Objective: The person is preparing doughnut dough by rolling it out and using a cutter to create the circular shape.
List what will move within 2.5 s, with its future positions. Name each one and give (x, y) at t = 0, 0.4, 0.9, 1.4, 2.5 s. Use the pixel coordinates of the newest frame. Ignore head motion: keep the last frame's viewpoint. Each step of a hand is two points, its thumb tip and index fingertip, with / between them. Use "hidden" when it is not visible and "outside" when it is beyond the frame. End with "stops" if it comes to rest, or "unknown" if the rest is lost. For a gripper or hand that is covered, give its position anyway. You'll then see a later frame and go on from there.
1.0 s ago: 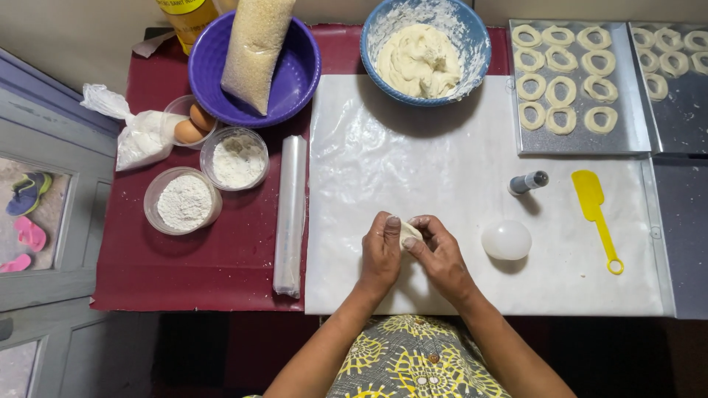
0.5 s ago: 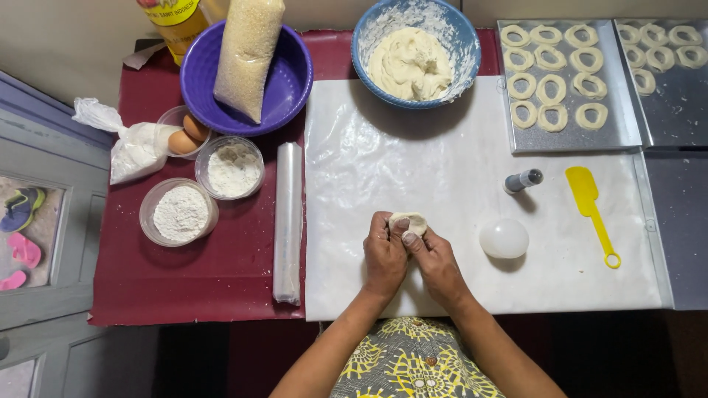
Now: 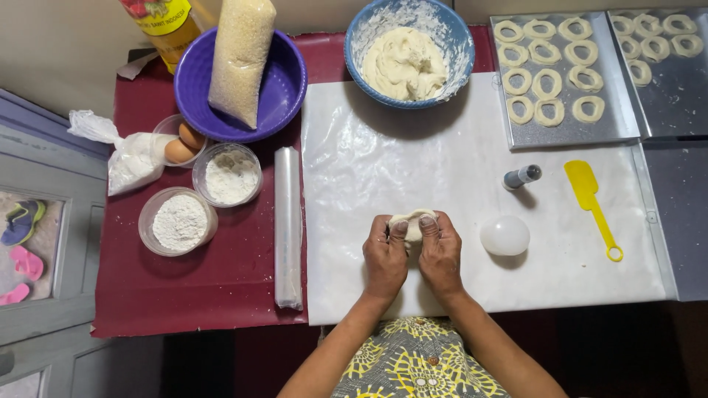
small piece of dough: (414, 226) (402, 233) (401, 235) (399, 213) (400, 204)
plastic-wrapped rolling pin: (288, 228) (288, 228) (288, 228) (288, 228) (319, 213)
left hand: (401, 220)/(404, 227) (383, 212)/(395, 222) (392, 207)/(396, 217) (390, 205)/(385, 189) (324, 238)/(299, 207)
right hand: (426, 216)/(413, 220) (407, 224)/(401, 231) (410, 215)/(402, 217) (409, 201)/(408, 199) (444, 197)/(440, 194)

